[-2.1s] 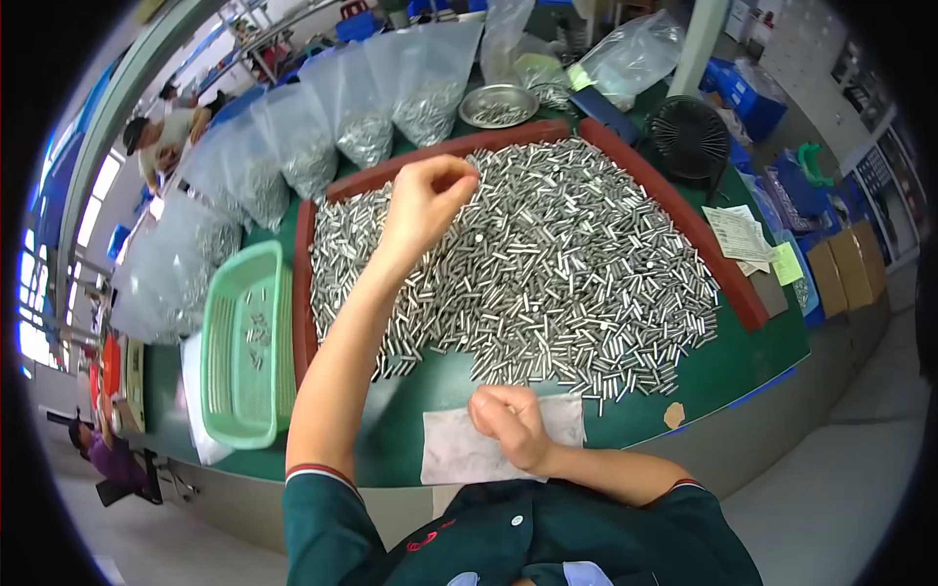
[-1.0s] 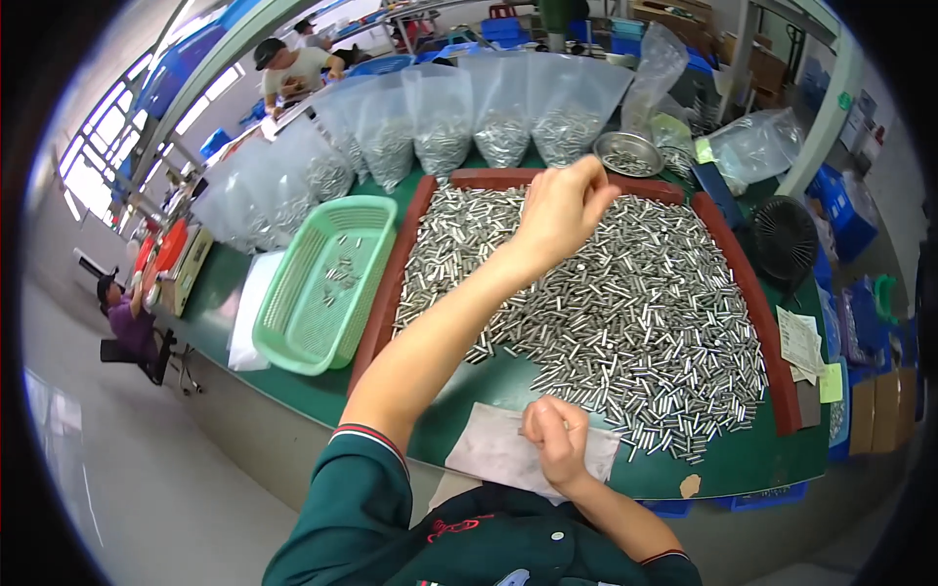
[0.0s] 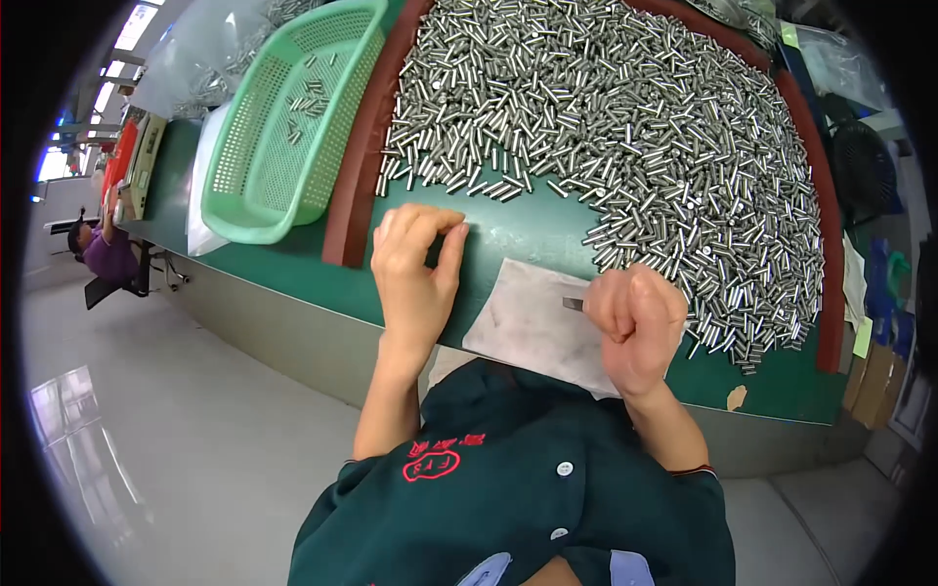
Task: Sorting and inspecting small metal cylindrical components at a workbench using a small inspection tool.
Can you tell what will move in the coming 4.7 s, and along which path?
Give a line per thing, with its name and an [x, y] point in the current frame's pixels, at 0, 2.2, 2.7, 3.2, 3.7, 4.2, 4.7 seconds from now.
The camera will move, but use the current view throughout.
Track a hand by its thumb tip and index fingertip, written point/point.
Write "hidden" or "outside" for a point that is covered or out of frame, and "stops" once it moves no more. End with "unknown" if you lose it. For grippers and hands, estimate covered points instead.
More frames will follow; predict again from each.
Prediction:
small steel pin: hidden [501, 194] [509, 206] [513, 201] [496, 189] [505, 195] [466, 209]
left hand: [455, 231]/[450, 225] [500, 211]/[486, 201] [498, 210]/[495, 203] [502, 210]/[507, 196] [494, 196]/[494, 183] [494, 193]/[514, 187] [443, 179]/[468, 193]

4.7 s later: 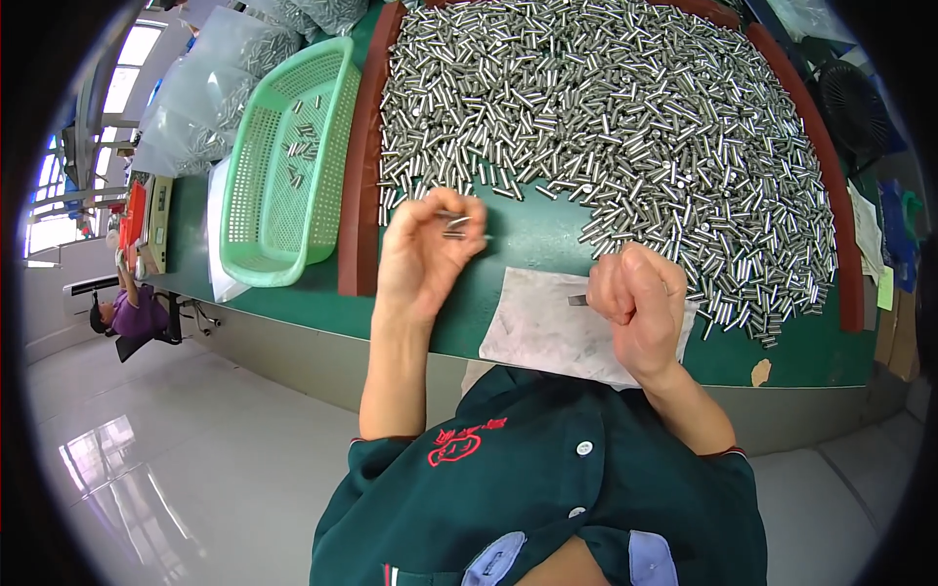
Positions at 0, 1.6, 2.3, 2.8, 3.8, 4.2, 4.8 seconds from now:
small flat metal blade tool: [579, 300] [578, 300] [577, 299] [587, 297] [604, 300] hidden hidden
small steel pin: hidden hidden [506, 192] [536, 254] [574, 296] [576, 295] [536, 261]
left hand: [432, 198]/[456, 207] [481, 207]/[499, 197] [491, 204]/[486, 201] [519, 259]/[516, 254] [560, 302]/[552, 303] [563, 302]/[555, 303] [524, 258]/[536, 259]
right hand: [623, 256]/[625, 308] [624, 256]/[625, 308] [624, 256]/[625, 308] [652, 252]/[638, 309] [682, 237]/[655, 299] [649, 255]/[631, 312] unknown

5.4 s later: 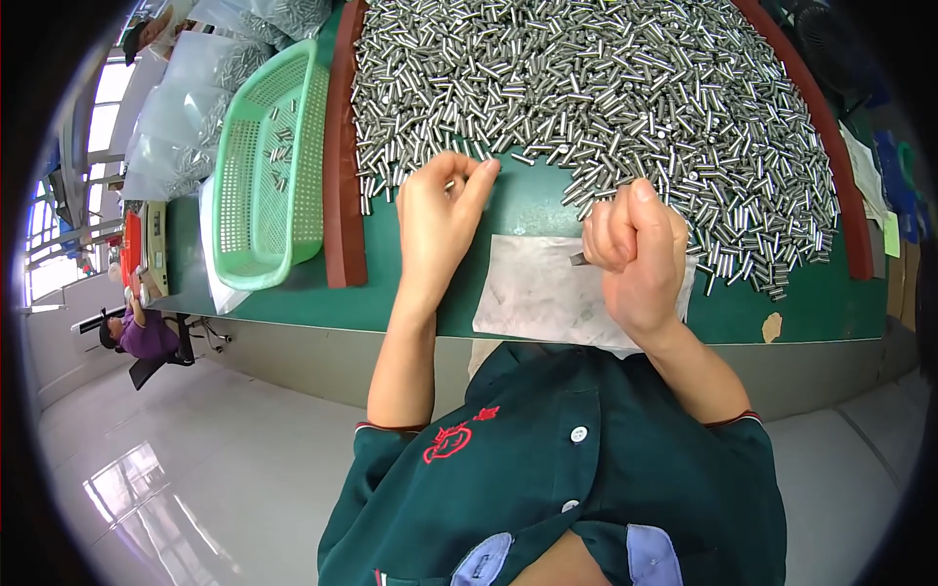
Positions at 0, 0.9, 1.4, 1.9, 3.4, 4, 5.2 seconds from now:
small steel pin: hidden hidden hidden hidden [505, 171] [559, 257] [560, 256]
left hand: [490, 168]/[474, 183] [486, 179]/[500, 170] [472, 166]/[500, 167] [526, 163]/[500, 170] [500, 179]/[512, 177] [549, 264]/[539, 259] [549, 263]/[536, 268]

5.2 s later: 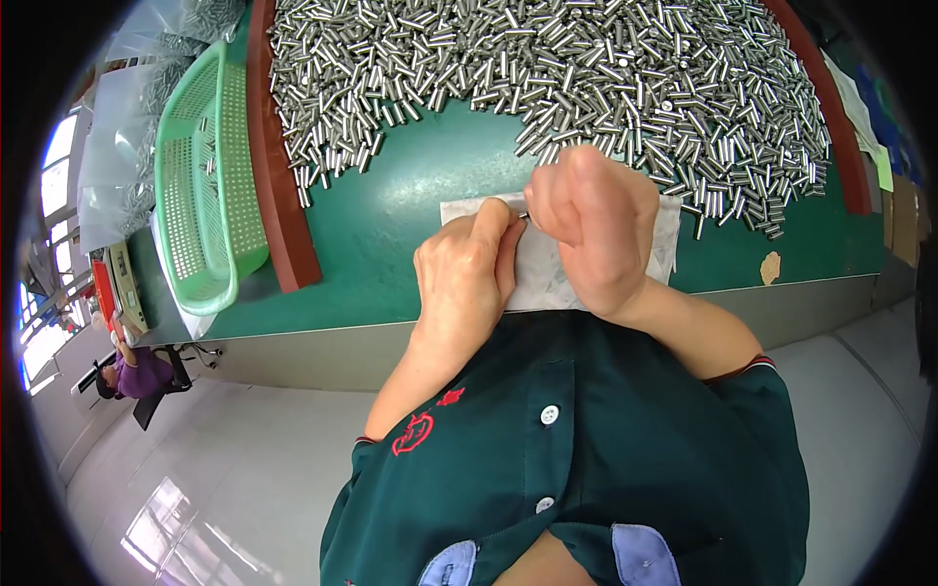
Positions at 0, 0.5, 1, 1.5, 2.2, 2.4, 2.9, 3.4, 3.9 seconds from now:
small steel pin: [522, 215] [462, 203] hidden hidden hidden hidden hidden hidden hidden
left hand: [510, 225]/[495, 234] [454, 200]/[464, 206] [457, 145]/[457, 119] [460, 148]/[460, 121] [276, 348]/[277, 335] [287, 373]/[292, 372] [272, 346]/[286, 339] [178, 219]/[149, 217] [365, 172]/[355, 169]
right hand: [582, 151]/[585, 225] [590, 129]/[590, 210] unknown

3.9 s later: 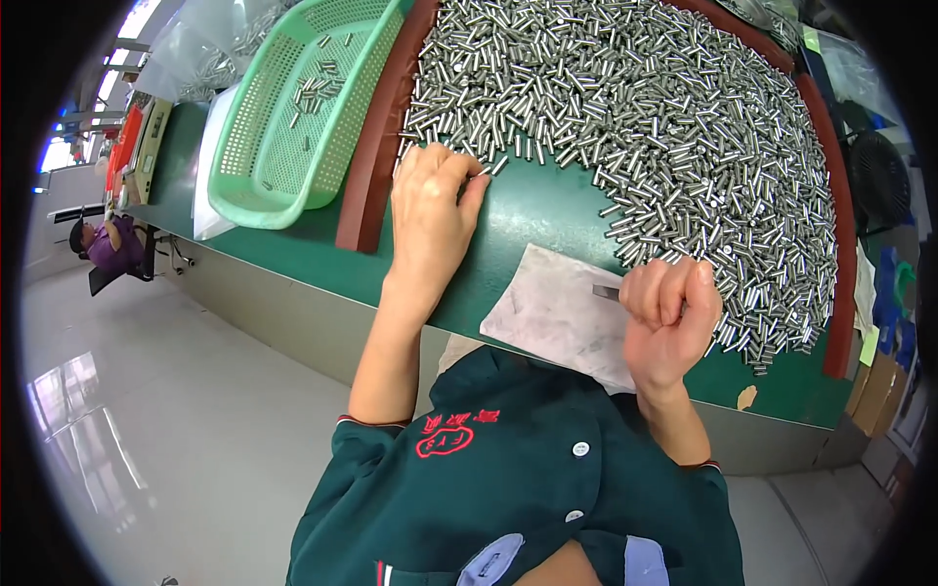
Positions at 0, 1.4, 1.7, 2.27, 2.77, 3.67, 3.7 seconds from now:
small flat metal blade tool: [607, 292] [631, 303] [633, 303] [633, 299] [634, 291] [629, 302] [629, 302]
small steel pin: [482, 171] [595, 291] [593, 290] [592, 290] [595, 287] [572, 261] [570, 258]
left hand: [473, 182]/[468, 174] [578, 294]/[580, 289] [576, 293]/[578, 288] [576, 293]/[576, 289] [578, 290]/[578, 287] [564, 261]/[578, 251] [559, 254]/[575, 245]
right hand: [694, 266]/[669, 318] [725, 261]/[692, 312] [722, 261]/[691, 312] [718, 258]/[686, 310] [704, 260]/[665, 309] stops

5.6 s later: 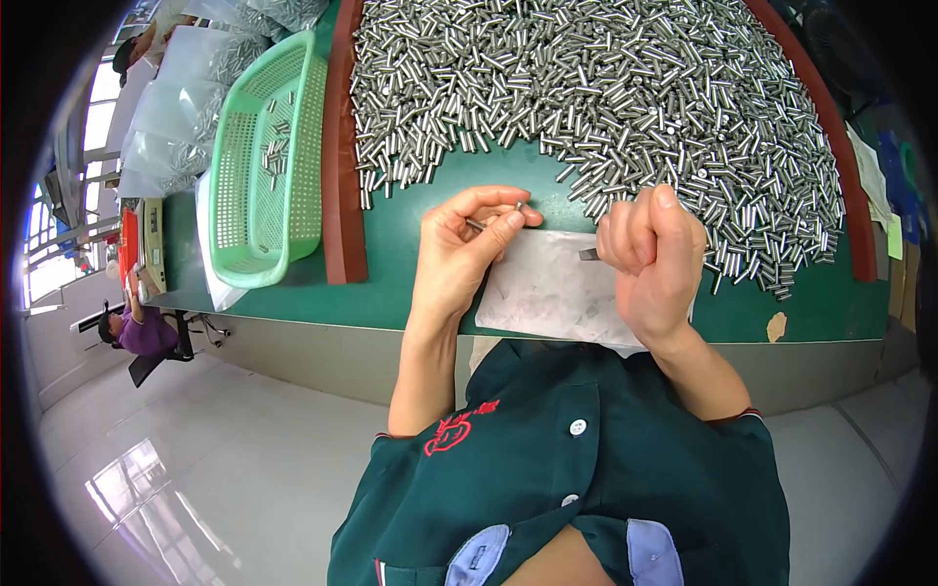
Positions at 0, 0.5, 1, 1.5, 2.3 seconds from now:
small steel pin: [519, 207] [494, 200] hidden hidden hidden
left hand: [515, 215]/[516, 199] [483, 196]/[505, 194] [442, 145]/[445, 136] [484, 183]/[481, 179] [470, 183]/[492, 167]

